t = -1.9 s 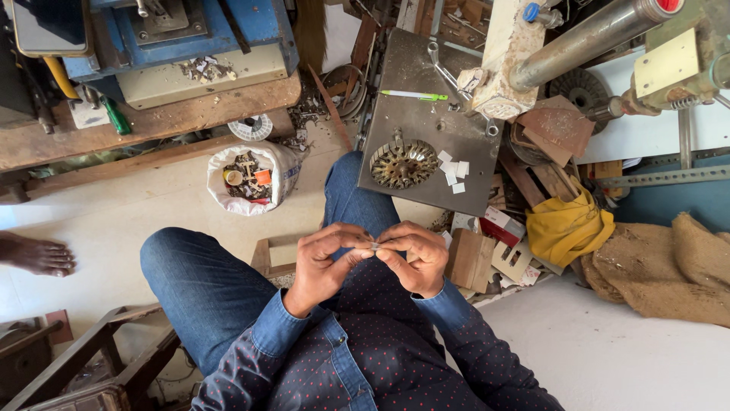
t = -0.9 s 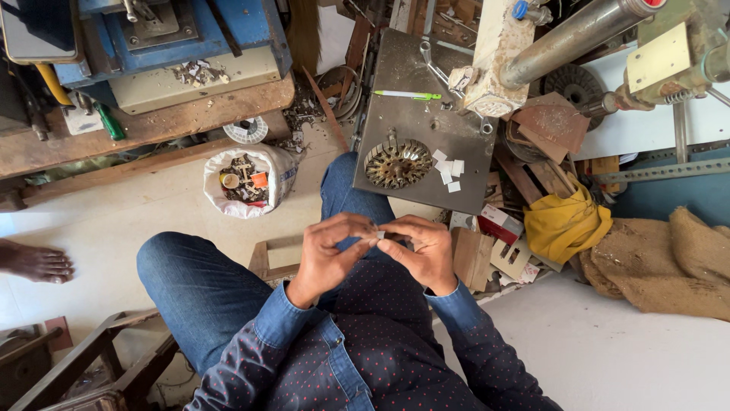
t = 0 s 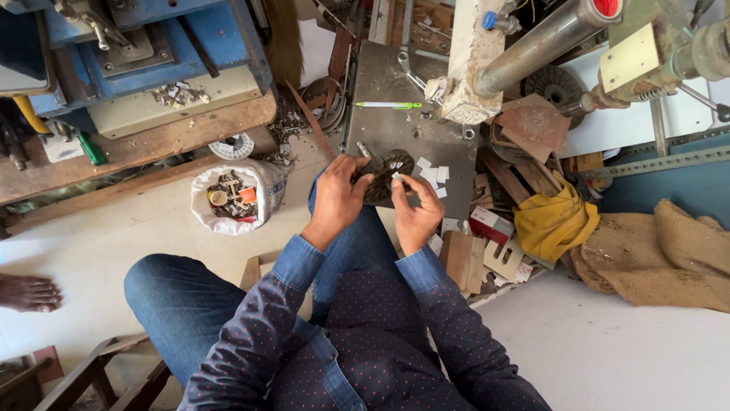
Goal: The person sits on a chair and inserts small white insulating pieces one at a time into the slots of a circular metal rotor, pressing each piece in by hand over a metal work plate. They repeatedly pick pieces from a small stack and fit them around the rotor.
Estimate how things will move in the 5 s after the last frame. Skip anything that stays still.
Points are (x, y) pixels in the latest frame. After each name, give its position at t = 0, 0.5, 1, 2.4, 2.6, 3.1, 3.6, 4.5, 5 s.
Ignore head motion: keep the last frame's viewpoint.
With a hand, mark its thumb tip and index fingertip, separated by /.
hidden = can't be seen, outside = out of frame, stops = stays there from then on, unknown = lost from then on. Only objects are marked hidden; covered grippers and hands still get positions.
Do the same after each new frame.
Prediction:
slotted metal rotor with shaft: (386, 175) (386, 177) (388, 179) (390, 183) (389, 184) (391, 182) (391, 185) (389, 199) (385, 219)
left hand: (369, 177)/(366, 161) (370, 179)/(367, 164) (372, 182)/(371, 167) (374, 186)/(374, 169) (372, 187)/(375, 170) (381, 192)/(378, 172) (384, 192)/(378, 175) (382, 209)/(373, 192) (368, 245)/(369, 228)
right hand: (395, 181)/(402, 175) (388, 176)/(395, 175) (389, 178)/(396, 179) (391, 182)/(413, 172) (396, 190)/(413, 161) (396, 192)/(410, 173) (398, 195)/(410, 179) (395, 208)/(407, 193) (394, 244)/(400, 232)

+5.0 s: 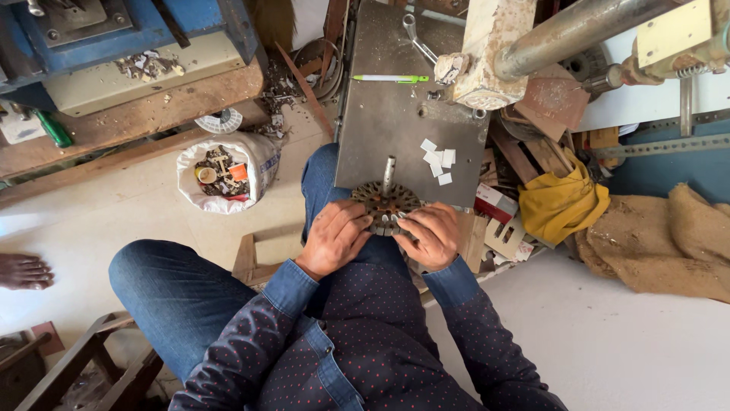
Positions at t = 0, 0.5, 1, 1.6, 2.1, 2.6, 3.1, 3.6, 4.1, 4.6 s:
slotted metal rotor with shaft: (386, 208) (383, 207) (386, 202) (390, 182) (389, 181) (389, 182) (391, 177) (395, 158) stops
left hand: (367, 233)/(368, 217) (366, 229)/(363, 215) (372, 220)/(375, 196) (382, 196)/(382, 173) (384, 193)/(383, 173) (380, 195)/(376, 176) (384, 188)/(375, 171) (392, 159)/(381, 136) (391, 166)/(377, 126) (384, 164)/(372, 137)
right hand: (394, 230)/(401, 220) (391, 229)/(398, 219) (394, 218)/(404, 202) (396, 193)/(408, 169) (394, 189)/(408, 170) (397, 194)/(406, 170) (448, 174)/(458, 161) (443, 160)/(451, 141) (446, 156)/(455, 149) (458, 153)/(463, 151)

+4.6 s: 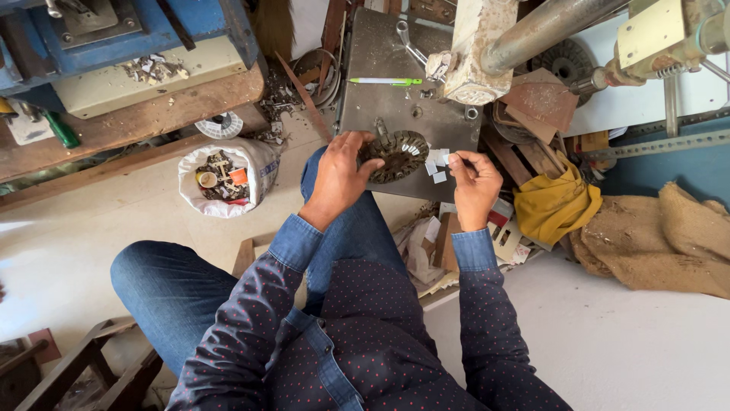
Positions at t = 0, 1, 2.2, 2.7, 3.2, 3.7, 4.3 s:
small white insulating piece: (447, 159) (391, 219) (365, 237) (363, 240) (363, 239) (365, 235) (378, 212)
left hand: (381, 163)/(369, 138) (376, 230)/(385, 217) (357, 247)/(358, 242) (357, 246)/(357, 241) (357, 248)/(358, 241) (359, 241)/(359, 236) (371, 220)/(371, 212)
right hand: (452, 153)/(457, 152) (403, 212)/(404, 203) (370, 242)/(373, 236) (367, 245)/(369, 237) (368, 243)/(370, 236) (369, 240)/(372, 229) (383, 220)/(382, 206)

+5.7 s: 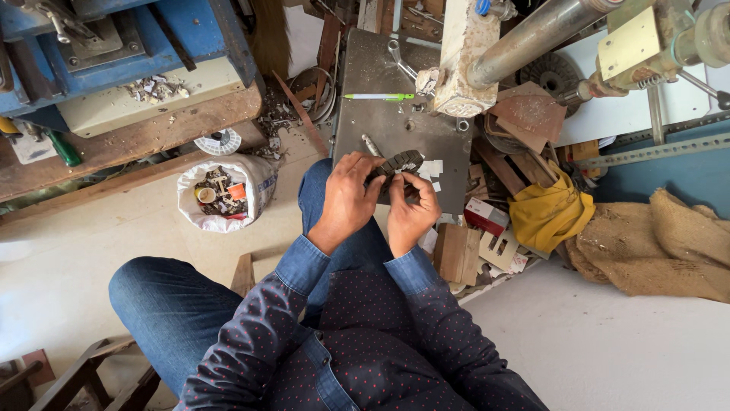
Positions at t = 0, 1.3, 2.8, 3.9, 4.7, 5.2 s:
slotted metal rotor with shaft: (394, 175) (391, 174) (390, 186) (390, 206) (394, 175) (395, 168)
left hand: (380, 178)/(381, 160) (381, 185)/(382, 167) (380, 199)/(381, 175) (378, 233)/(379, 211) (386, 189)/(376, 172) (390, 173)/(379, 151)
right hand: (399, 176)/(403, 174) (397, 180)/(401, 174) (397, 194)/(409, 173) (398, 233)/(410, 220) (441, 174)/(444, 161) (434, 181)/(438, 160)

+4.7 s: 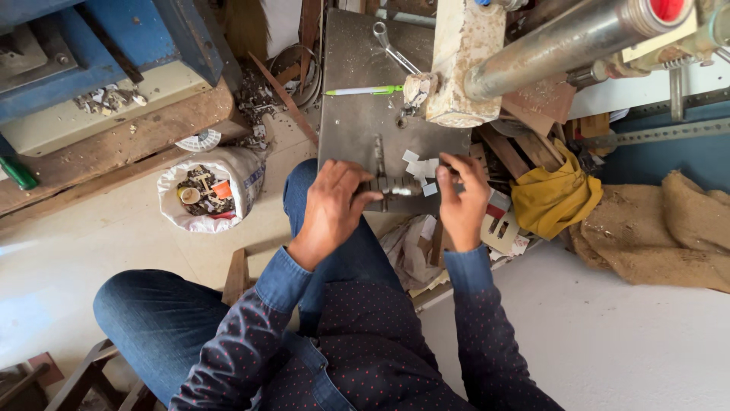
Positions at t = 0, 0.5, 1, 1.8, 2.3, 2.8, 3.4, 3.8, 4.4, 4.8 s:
small white insulating piece: hidden (431, 165) (431, 166) (443, 162) (455, 157) (372, 248) (339, 247) (342, 247) (339, 251) (338, 256)
left hand: (379, 195)/(367, 177) (383, 175)/(370, 152) (379, 182)/(360, 147) (376, 185)/(354, 151) (371, 185)/(347, 153) (359, 258)/(361, 244) (336, 254)/(328, 249) (336, 261)/(335, 253) (335, 260)/(335, 257) (336, 264)/(335, 261)
right hand: (439, 171)/(442, 157) (431, 175)/(436, 152) (429, 173)/(436, 156) (445, 157)/(450, 152) (459, 155)/(462, 147) (385, 234)/(377, 229) (348, 260)/(346, 254) (350, 256)/(351, 248) (346, 259)/(349, 252) (345, 262)/(347, 255)

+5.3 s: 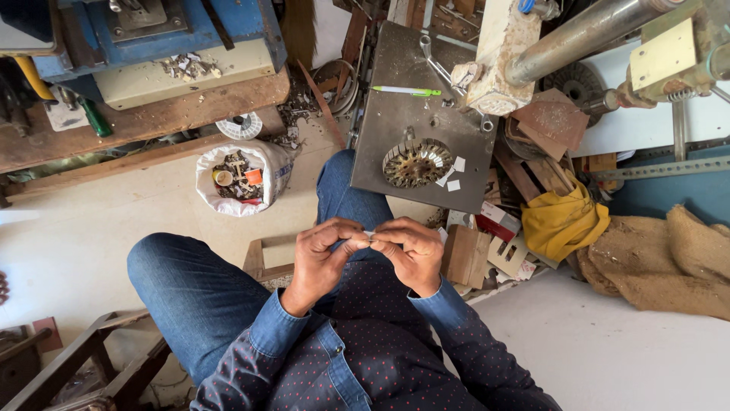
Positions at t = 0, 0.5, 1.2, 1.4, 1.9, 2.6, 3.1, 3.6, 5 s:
slotted metal rotor with shaft: (417, 162) (417, 162) (417, 162) (417, 162) (417, 162) (417, 165) (416, 168) (418, 168) (419, 178)
small white insulating piece: (370, 235) (372, 238) (380, 228) (385, 225) (399, 217) (424, 173) (420, 166) (420, 169) hidden
left hand: (365, 241)/(363, 237) (367, 242)/(365, 238) (372, 233)/(371, 230) (377, 229)/(378, 225) (395, 222)/(394, 216) (401, 169)/(399, 153) (402, 170)/(399, 155) (405, 173)/(403, 159) (407, 185)/(411, 167)
right hand: (372, 241)/(376, 234) (376, 241)/(377, 235) (382, 236)/(381, 219) (387, 232)/(387, 216) (403, 226)/(402, 212) (426, 179)/(431, 171) (420, 170)/(426, 166) (418, 172)/(423, 172) (423, 185)/(441, 164)

